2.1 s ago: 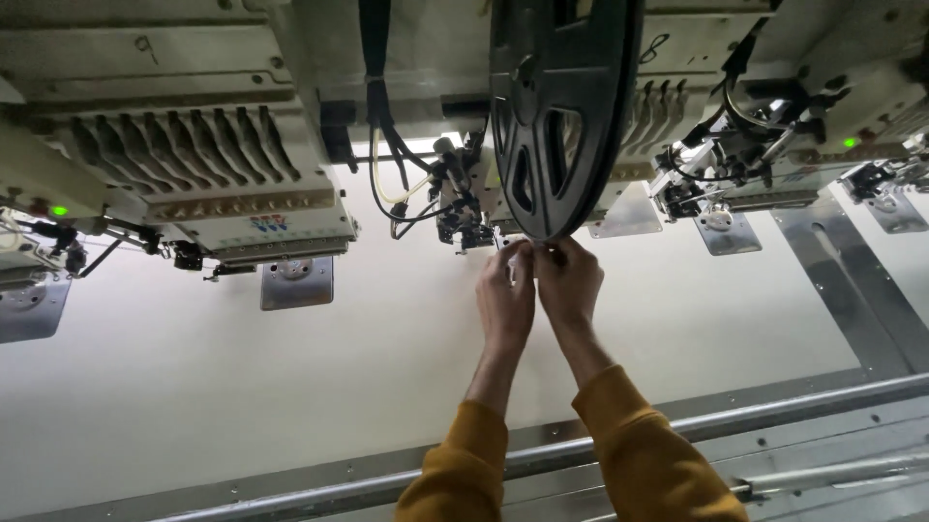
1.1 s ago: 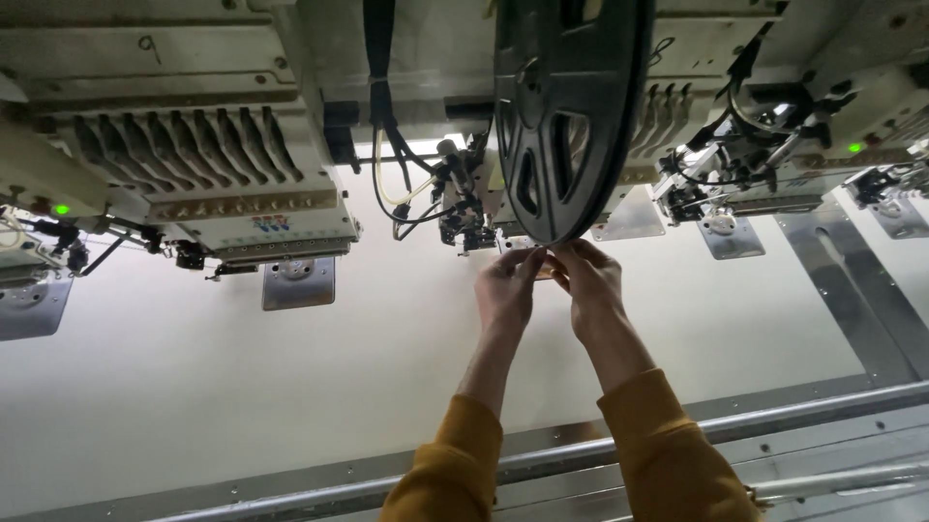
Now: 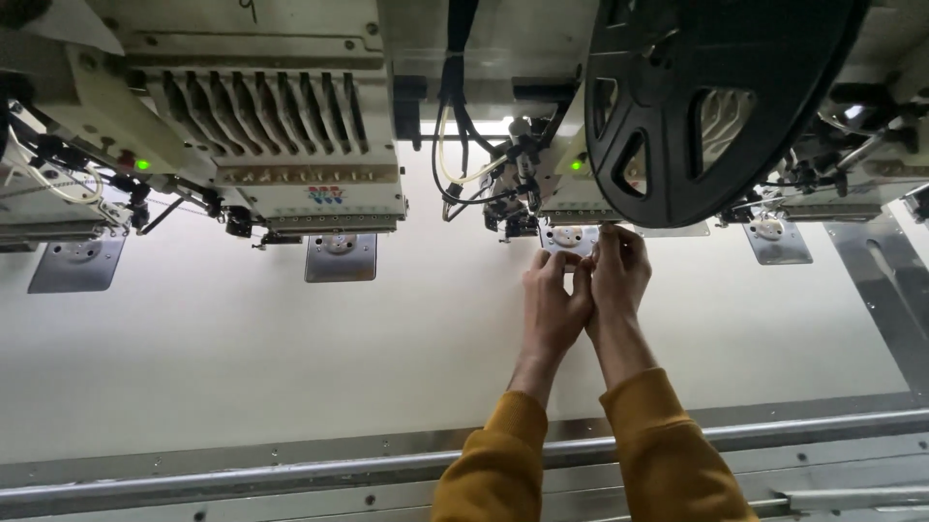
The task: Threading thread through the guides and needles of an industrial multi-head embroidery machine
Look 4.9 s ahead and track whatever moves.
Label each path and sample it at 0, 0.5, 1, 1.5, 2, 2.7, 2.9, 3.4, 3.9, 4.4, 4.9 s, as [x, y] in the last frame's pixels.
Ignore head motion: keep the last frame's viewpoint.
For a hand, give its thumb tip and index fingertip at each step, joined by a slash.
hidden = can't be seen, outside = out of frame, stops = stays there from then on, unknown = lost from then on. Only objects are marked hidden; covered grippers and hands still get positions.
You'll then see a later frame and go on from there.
thin white embroidery thread: [592, 255] [574, 254] [567, 238] [570, 239] [595, 248] [604, 243] [587, 241] [603, 239] [573, 250] [500, 235] [498, 217]
left hand: [589, 260]/[584, 264] [550, 262]/[556, 266] [542, 253]/[548, 253] [555, 244]/[557, 247] [588, 237]/[592, 239] [606, 239]/[606, 241] [586, 241]/[586, 243] [607, 232]/[602, 233] [562, 254]/[556, 265] [483, 231]/[486, 250] [486, 221]/[487, 241]
right hand: [601, 230]/[601, 232] [600, 228]/[602, 235] [594, 224]/[591, 238] [591, 232]/[599, 246] [611, 256]/[603, 250] [612, 233]/[610, 243] [596, 240]/[597, 241] [607, 210]/[605, 224] [595, 240]/[589, 238] [526, 229]/[518, 217] [512, 222]/[516, 219]

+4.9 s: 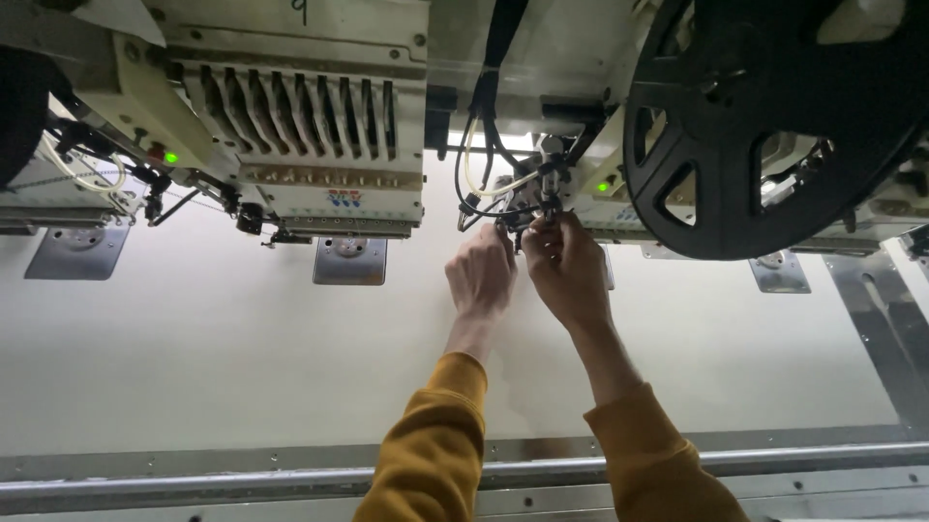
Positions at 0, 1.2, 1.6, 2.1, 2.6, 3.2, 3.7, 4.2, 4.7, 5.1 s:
thin white embroidery thread: hidden hidden hidden hidden hidden hidden hidden [367, 245] [371, 245] [395, 259]
left hand: [501, 230]/[500, 250] [479, 242]/[482, 258] [633, 250]/[609, 226] [673, 249]/[650, 236] [725, 267]/[698, 244] [553, 462]/[568, 505] [326, 364]/[337, 364] [341, 255]/[349, 250] [339, 256]/[349, 250] [387, 252]/[400, 261]
right hand: [532, 233]/[535, 231] [624, 275]/[625, 261] [675, 260]/[714, 251] [819, 305]/[874, 242] outside [595, 492]/[582, 516] [390, 337]/[388, 329] [384, 240]/[404, 246] [394, 241]/[410, 246] [389, 297]/[393, 278]

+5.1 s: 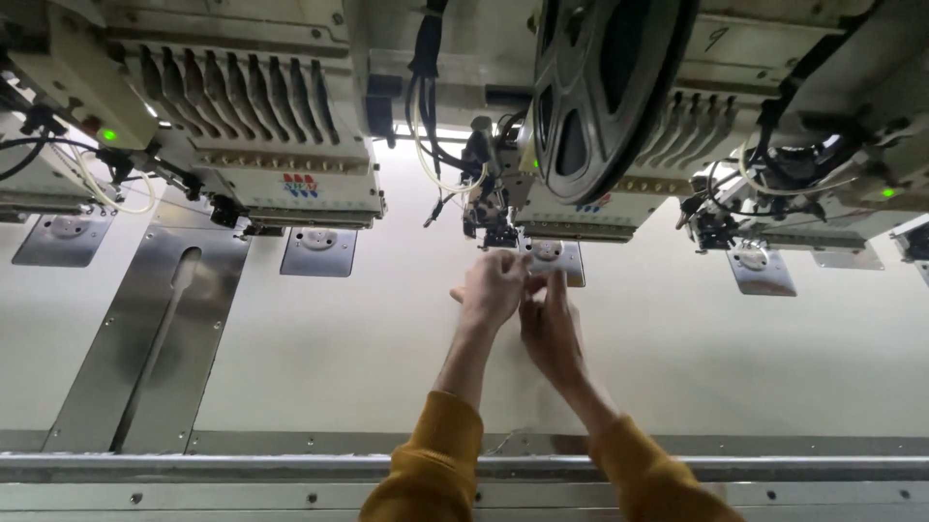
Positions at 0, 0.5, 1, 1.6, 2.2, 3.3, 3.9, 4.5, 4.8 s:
thin white embroidery thread: [533, 264] [544, 286] [532, 279] [543, 384] [561, 320] [558, 258] stops
left hand: [524, 256]/[534, 267] [536, 325]/[550, 329] [519, 302]/[533, 307] [511, 430]/[516, 431] [535, 315]/[531, 335] [540, 262]/[542, 259] stops
right hand: [528, 302]/[531, 283] [548, 250]/[535, 260] [529, 235]/[527, 245] [584, 355]/[563, 344] [589, 322]/[573, 310] [574, 247]/[589, 254] [576, 251]/[578, 248] [569, 246]/[571, 243] [574, 253]/[575, 249]

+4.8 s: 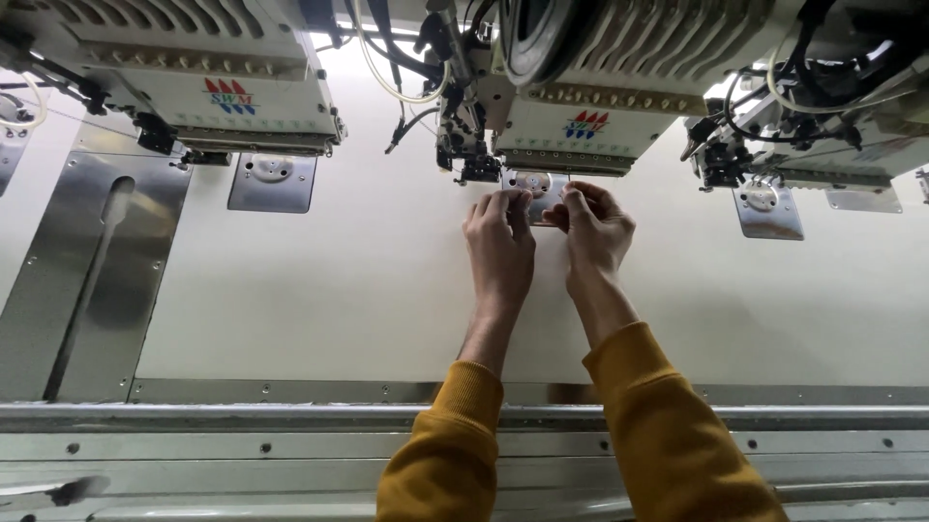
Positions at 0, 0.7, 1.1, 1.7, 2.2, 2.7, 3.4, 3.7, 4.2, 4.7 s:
thin white embroidery thread: [549, 190] [547, 193] [546, 194] [542, 193] [531, 186] [530, 183] [549, 207] [556, 238] [556, 195] [551, 199]
left hand: [526, 197]/[525, 197] [526, 198]/[528, 195] [523, 198]/[526, 193] [518, 198]/[522, 191] [498, 193]/[498, 187] [499, 193]/[500, 185] [530, 201]/[534, 198] [562, 213]/[574, 223] [531, 199]/[536, 200] [532, 203]/[540, 201]
right hand: [567, 188]/[569, 184] [568, 193]/[572, 188] [569, 197]/[572, 174] [564, 207]/[560, 177] [566, 201]/[562, 178] [563, 180]/[563, 181] [563, 216]/[560, 216] [541, 285]/[537, 272] [586, 193]/[596, 189] [560, 197]/[555, 195]

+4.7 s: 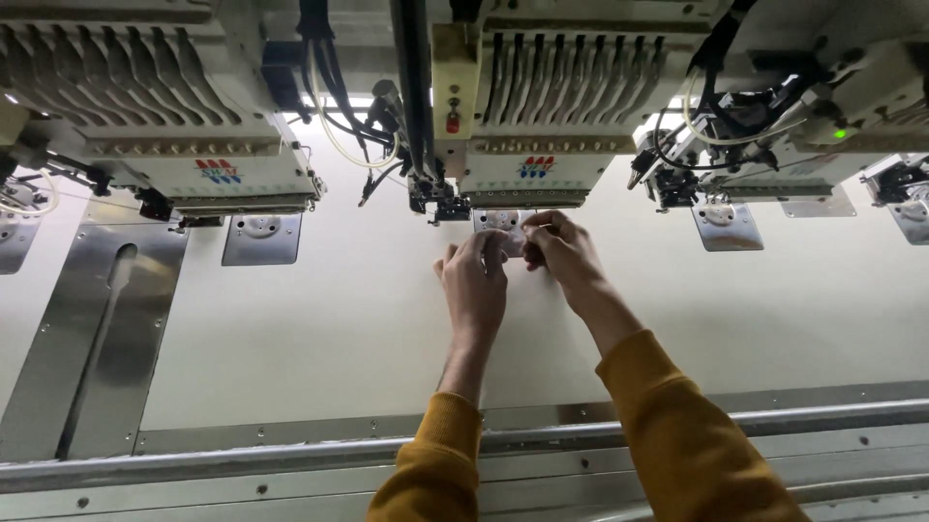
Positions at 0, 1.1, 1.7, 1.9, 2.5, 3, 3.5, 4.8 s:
left hand: [498, 238]/[506, 235] [497, 237]/[504, 235] [501, 234]/[505, 235] [500, 235]/[504, 237] [513, 242]/[518, 242] [497, 235]/[505, 235] [503, 235]/[508, 238] [526, 251]/[531, 255]
right hand: [526, 229]/[523, 227] [535, 225]/[542, 215] [538, 208]/[559, 210] [537, 216]/[567, 215] [535, 261]/[527, 248] [551, 241]/[555, 232] [553, 224]/[536, 227] [527, 193]/[528, 201]

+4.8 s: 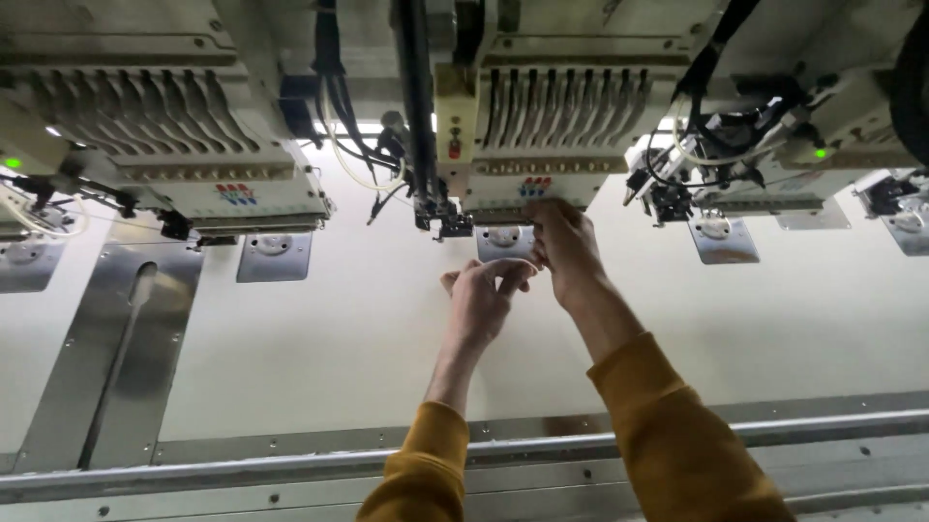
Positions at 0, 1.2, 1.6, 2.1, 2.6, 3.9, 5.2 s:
thin white embroidery thread: [533, 258] [416, 233] [404, 228] [402, 232] hidden hidden hidden
left hand: [528, 268]/[533, 271] [399, 227]/[407, 229] [383, 230]/[392, 224] [388, 236]/[396, 237] [457, 340]/[466, 329] unknown
right hand: [528, 212]/[529, 219] [421, 219]/[435, 214] [368, 191]/[408, 210] [381, 202]/[422, 218] [448, 400]/[403, 307] unknown

